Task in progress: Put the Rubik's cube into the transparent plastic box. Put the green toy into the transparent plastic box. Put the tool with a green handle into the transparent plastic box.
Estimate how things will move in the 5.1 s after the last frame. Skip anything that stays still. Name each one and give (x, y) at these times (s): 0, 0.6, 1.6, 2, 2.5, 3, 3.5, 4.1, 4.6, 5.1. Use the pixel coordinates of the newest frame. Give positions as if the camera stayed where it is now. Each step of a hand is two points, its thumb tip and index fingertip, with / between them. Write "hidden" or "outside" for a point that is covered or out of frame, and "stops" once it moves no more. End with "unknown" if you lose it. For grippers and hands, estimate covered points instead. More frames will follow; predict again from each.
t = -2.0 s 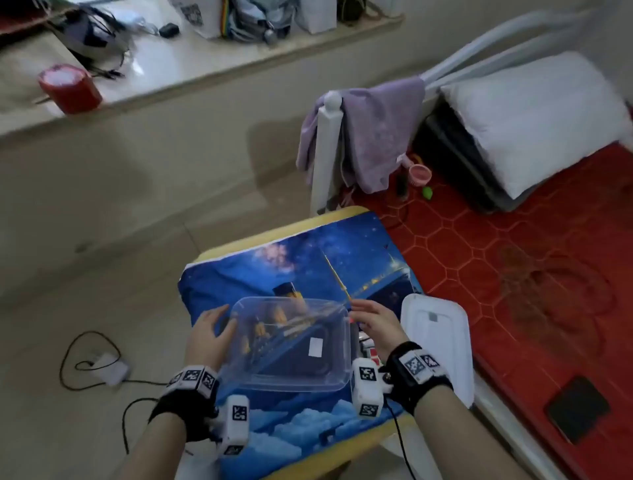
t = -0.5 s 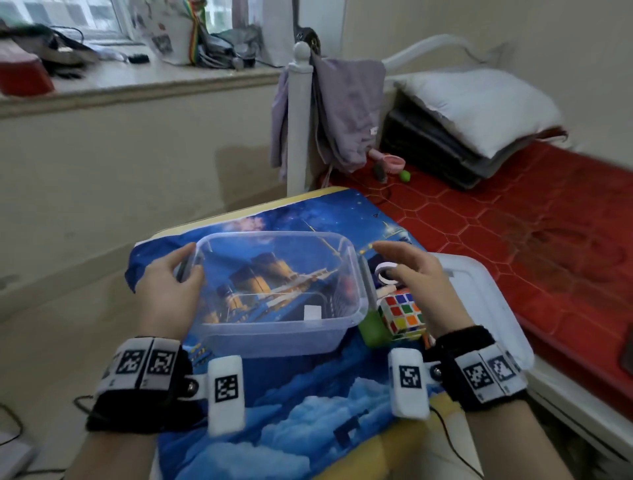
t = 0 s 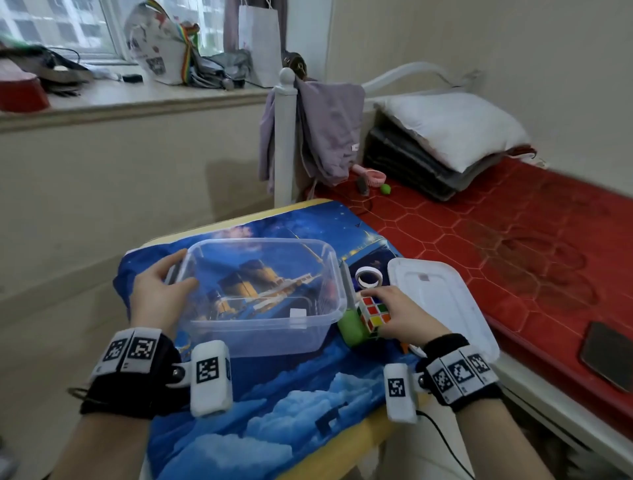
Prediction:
transparent plastic box: (264, 295) (276, 317) (278, 308) stops
Rubik's cube: (375, 314) (293, 268) (240, 321) (240, 321) (240, 321) (240, 321) (234, 316) stops
green toy: (353, 328) (353, 328) (353, 328) (358, 335) (388, 243) (234, 333) (243, 355) stops
left hand: (198, 285)/(193, 251) (209, 289)/(203, 267) (209, 291)/(203, 269) (205, 299)/(204, 269) stops
right hand: (379, 330)/(362, 296) (288, 282)/(289, 243) (388, 283)/(375, 268) (357, 333)/(358, 314) (396, 256)/(396, 233) (251, 328)/(238, 320) (252, 313)/(241, 303) (370, 275)/(357, 264) (384, 325)/(398, 328) (373, 324)/(387, 321)

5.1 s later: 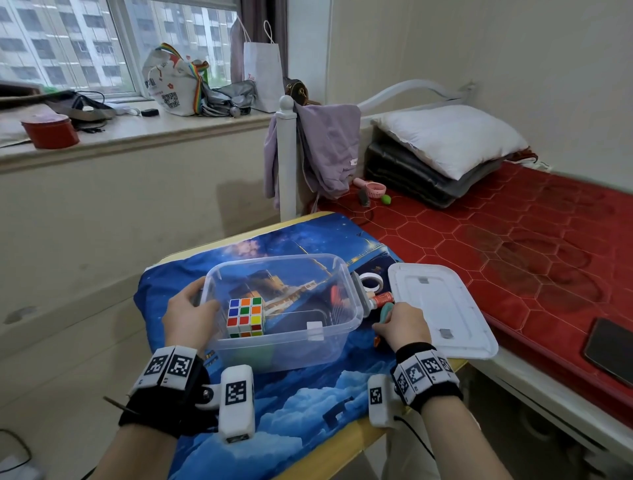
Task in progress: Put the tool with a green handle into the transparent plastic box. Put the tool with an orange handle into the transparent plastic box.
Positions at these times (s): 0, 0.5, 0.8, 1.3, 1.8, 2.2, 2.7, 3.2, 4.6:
green-handled tool with orange tip: (384, 320) (361, 248) (281, 311) (280, 316) stops
orange-red tube with white cap: (382, 299) (382, 299) (382, 299) (382, 299) (377, 307) (374, 312) (378, 294) (308, 277) (276, 338)
right hand: (374, 325)/(386, 321) (362, 260)/(372, 262) (308, 297)/(308, 296) (367, 271)/(359, 264) (385, 321)/(366, 301) (375, 322)/(367, 309) (374, 274)/(380, 282) (305, 258)/(310, 258) (360, 315)/(349, 300)

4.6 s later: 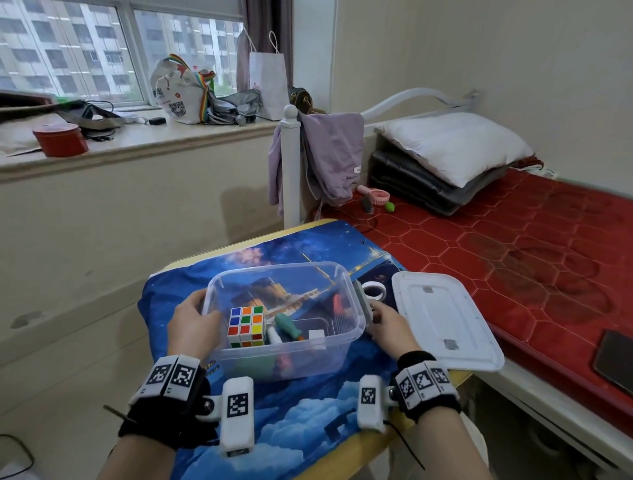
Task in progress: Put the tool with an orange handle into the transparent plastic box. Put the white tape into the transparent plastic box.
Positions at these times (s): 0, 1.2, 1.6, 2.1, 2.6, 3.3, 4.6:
pale orange stick: hidden (391, 292) (337, 251) (289, 313) (313, 333) stops
white tape roll: (373, 291) (373, 291) (373, 291) (373, 291) (373, 291) (373, 290) (307, 283)
right hand: (363, 324)/(352, 309) (380, 285)/(388, 297) (338, 233)/(345, 238) (286, 287)/(298, 289) (319, 285)/(313, 285) (381, 295)/(379, 276) (305, 287)/(312, 281)

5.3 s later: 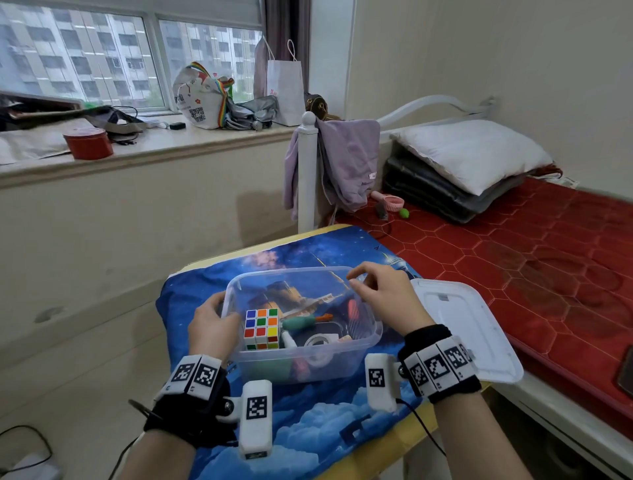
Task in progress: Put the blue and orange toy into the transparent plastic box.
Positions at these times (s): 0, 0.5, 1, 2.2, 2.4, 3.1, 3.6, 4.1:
transparent plastic box: (301, 325) (287, 322) (280, 321) (293, 324) (291, 324) (291, 324) (290, 324) (286, 324)
blue and orange toy: (353, 310) hidden hidden hidden hidden (373, 285) (328, 280) (326, 325)
left hand: (239, 314)/(239, 293) (220, 322)/(231, 303) (212, 322)/(222, 304) (223, 321)/(233, 302) (222, 320)/(232, 306) stops
right hand: (351, 281)/(348, 281) (369, 306)/(361, 292) (349, 317)/(348, 310) (365, 319)/(354, 315) (368, 326)/(352, 319) (370, 305)/(366, 289) (336, 296)/(327, 284) (338, 309)/(318, 306)

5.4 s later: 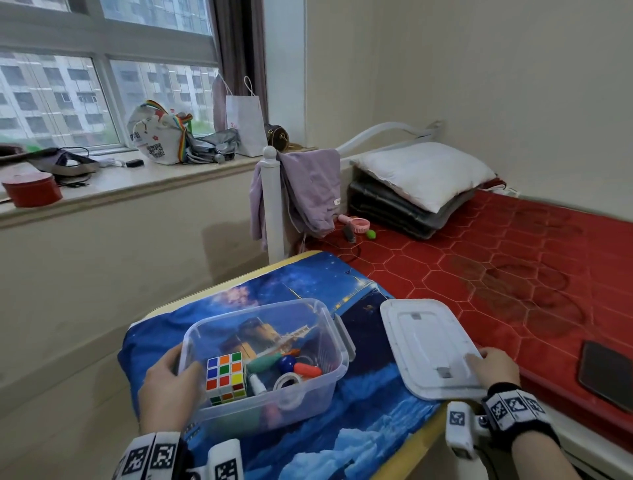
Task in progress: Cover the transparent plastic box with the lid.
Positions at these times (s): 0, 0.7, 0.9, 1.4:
transparent plastic box: (264, 366) (270, 386) (268, 399) (275, 412)
white box lid: (433, 346) (273, 322) (267, 338) (277, 347)
left hand: (199, 359)/(203, 346) (188, 324)/(219, 338) (200, 328)/(224, 333) (217, 346)/(222, 330)
right hand: (471, 357)/(472, 362) (320, 353)/(298, 337) (314, 374)/(290, 363) (311, 381)/(300, 368)

